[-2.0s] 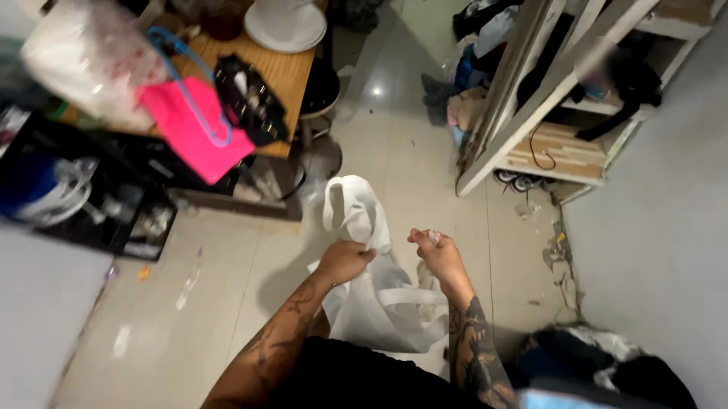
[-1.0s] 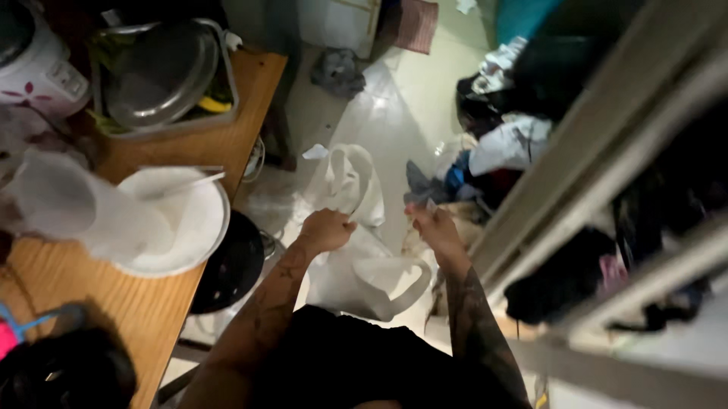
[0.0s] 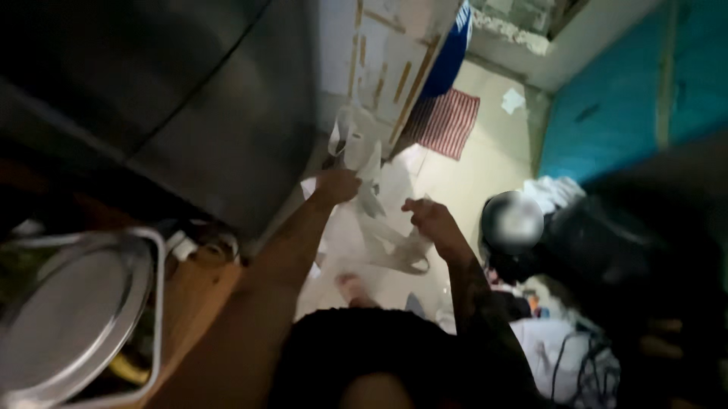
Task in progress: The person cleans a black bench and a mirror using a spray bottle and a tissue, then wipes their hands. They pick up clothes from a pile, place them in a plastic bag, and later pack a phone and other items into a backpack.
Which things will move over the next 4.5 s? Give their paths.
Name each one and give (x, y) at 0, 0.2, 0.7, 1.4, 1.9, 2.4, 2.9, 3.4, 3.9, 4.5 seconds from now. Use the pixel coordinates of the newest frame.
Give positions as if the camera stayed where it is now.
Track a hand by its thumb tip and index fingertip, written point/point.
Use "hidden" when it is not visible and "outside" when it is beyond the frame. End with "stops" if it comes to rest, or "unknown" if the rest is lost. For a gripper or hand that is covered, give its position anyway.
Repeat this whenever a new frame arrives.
white tote bag: (362, 210) (350, 179) (347, 184) hidden hidden hidden hidden hidden hidden hidden
small filled plastic bag: (412, 243) (413, 240) (371, 228) (161, 240) (14, 277) (42, 328) (42, 328) hidden hidden hidden
left hand: (353, 187)/(351, 187) (333, 163)/(328, 158) (321, 200)/(323, 202) (120, 306)/(129, 297) (16, 390)/(24, 379) outside outside outside outside unknown
right hand: (412, 204)/(406, 213) (407, 201)/(401, 209) (359, 191)/(357, 203) (115, 227)/(82, 226) outside outside outside outside outside unknown

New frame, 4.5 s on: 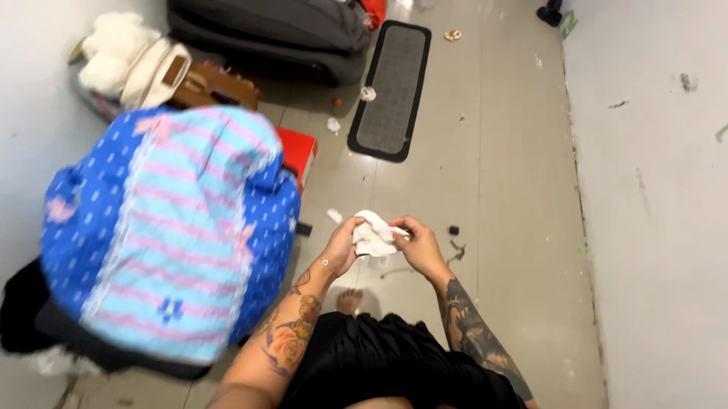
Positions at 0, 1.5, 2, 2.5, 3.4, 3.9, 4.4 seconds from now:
white tissue: (373, 235) outside outside outside outside outside outside
left hand: (359, 216)/(373, 218) outside outside outside outside outside outside
right hand: (392, 234)/(389, 225) outside outside outside outside outside outside

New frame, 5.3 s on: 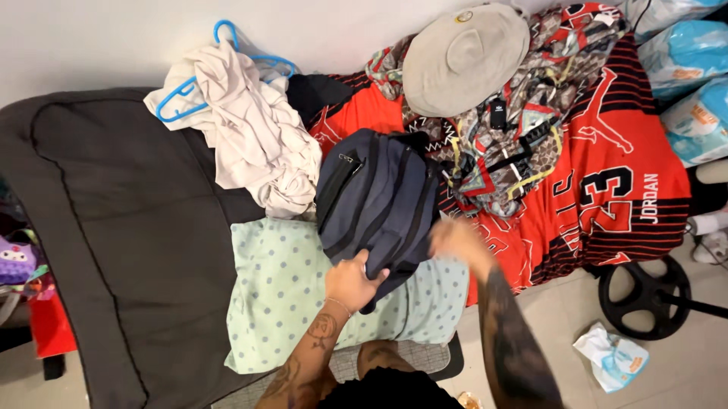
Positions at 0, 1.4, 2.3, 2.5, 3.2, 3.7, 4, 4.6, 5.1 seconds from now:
white tissue: hidden (332, 286) (366, 212) (364, 219) (330, 200) (351, 208) stops
dark blue backpack: (379, 210) (370, 202) (369, 206) (370, 206) (386, 214) (383, 216) (381, 213) (393, 222) (391, 221)
clear gray-edged phone case: hidden hidden hidden hidden (390, 213) (390, 213) (406, 206) (423, 241) (412, 240)
left hand: (388, 273)/(366, 265) (367, 250)/(357, 239) (371, 220)/(359, 217) (368, 220)/(357, 215) (336, 200)/(325, 196) (358, 208)/(348, 204) stops
right hand: (429, 242)/(429, 238) (379, 272)/(375, 268) (339, 311)/(331, 302) (345, 287)/(344, 272) (415, 290)/(427, 280) (399, 253)/(416, 246) (382, 242)/(378, 233) (419, 274)/(407, 267) (412, 273)/(400, 257)

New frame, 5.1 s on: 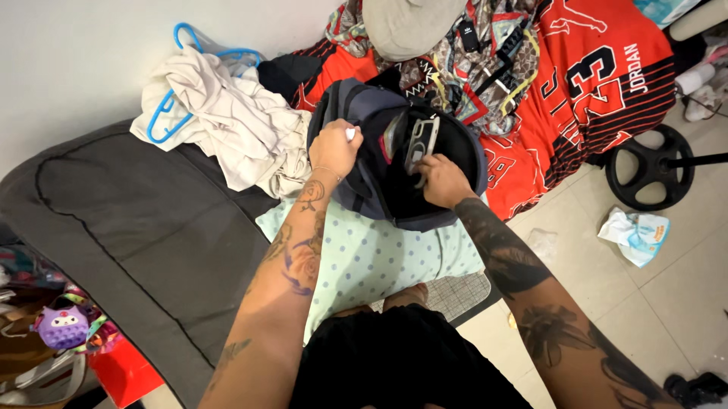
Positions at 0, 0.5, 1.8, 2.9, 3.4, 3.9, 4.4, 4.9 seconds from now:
white tissue: (350, 133) (348, 138) (347, 148) (347, 152) stops
pink cartoon phone case: (387, 143) (380, 133) (411, 173) (432, 169) (432, 168) (432, 170) (401, 191) (373, 183)
yellow phone case: hidden hidden (385, 165) (415, 141) (417, 140) (421, 141) (401, 154) (378, 170)
left hand: (360, 129)/(352, 132) (355, 136)/(346, 139) (354, 145)/(344, 147) (353, 148)/(343, 150) stops
right hand: (430, 183)/(415, 171) (385, 155)/(380, 135) (441, 181)/(436, 167) (442, 181)/(434, 168) (442, 181)/(433, 168) (443, 183)/(434, 170) (414, 197)/(431, 183) (371, 201)/(389, 172)

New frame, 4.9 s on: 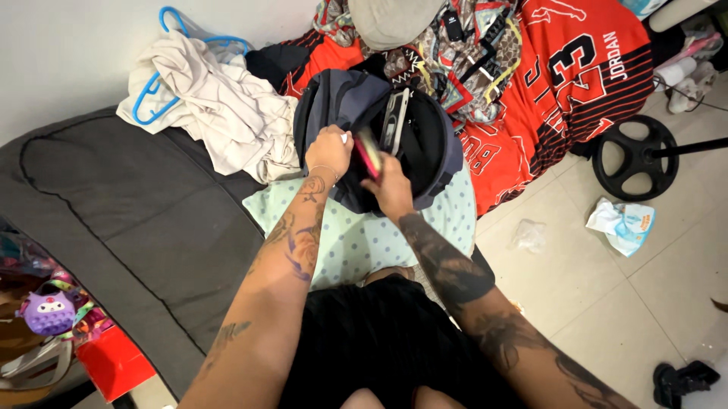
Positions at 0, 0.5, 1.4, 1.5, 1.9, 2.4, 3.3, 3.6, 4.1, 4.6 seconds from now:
yellow phone case: (372, 152) (375, 162) (385, 157) (391, 154) (393, 155) (380, 174) (381, 175) (381, 175) (381, 174) (374, 176)
white phone case with blue trim: hidden hidden (404, 147) (412, 147) (415, 150) (402, 151) (403, 152) (403, 152) (403, 152) (382, 157)
right hand: (365, 182)/(382, 153) (428, 174)/(429, 157) (400, 182)/(412, 171) (406, 182)/(420, 169) (408, 184)/(428, 167) (400, 188)/(417, 168) (402, 189)/(418, 169) (403, 188)/(418, 169) (403, 189)/(417, 170) (387, 191)/(399, 160)

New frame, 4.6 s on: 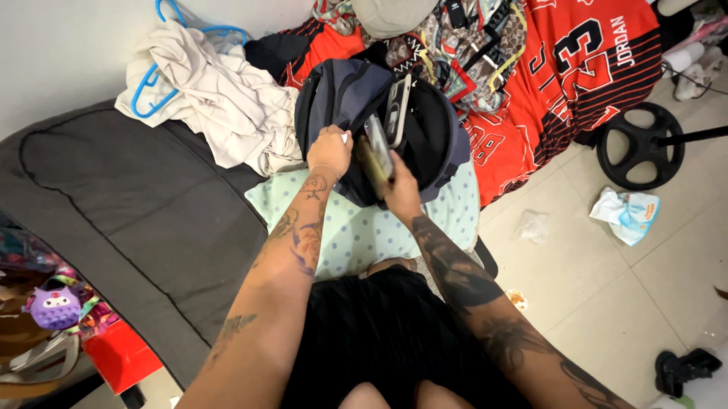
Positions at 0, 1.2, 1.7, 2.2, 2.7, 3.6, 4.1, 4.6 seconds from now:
white tissue: (345, 137) (345, 162) (338, 205) (351, 209) (360, 206) hidden hidden (360, 215)
dark blue backpack: (382, 133) (380, 135) (377, 136) (372, 130) (369, 126) (368, 125) (368, 125) (365, 132)
left hand: (349, 133)/(341, 136) (355, 156)/(347, 156) (348, 199)/(344, 201) (360, 216)/(345, 200) (362, 207)/(351, 207) (356, 214)/(353, 209) stops
right hand: (385, 182)/(396, 150) (386, 206)/(383, 204) (367, 204)/(363, 208) (369, 210)/(369, 226) (367, 209)/(369, 225) (366, 212)/(364, 225) (371, 180)/(376, 170) (395, 163)/(400, 155)

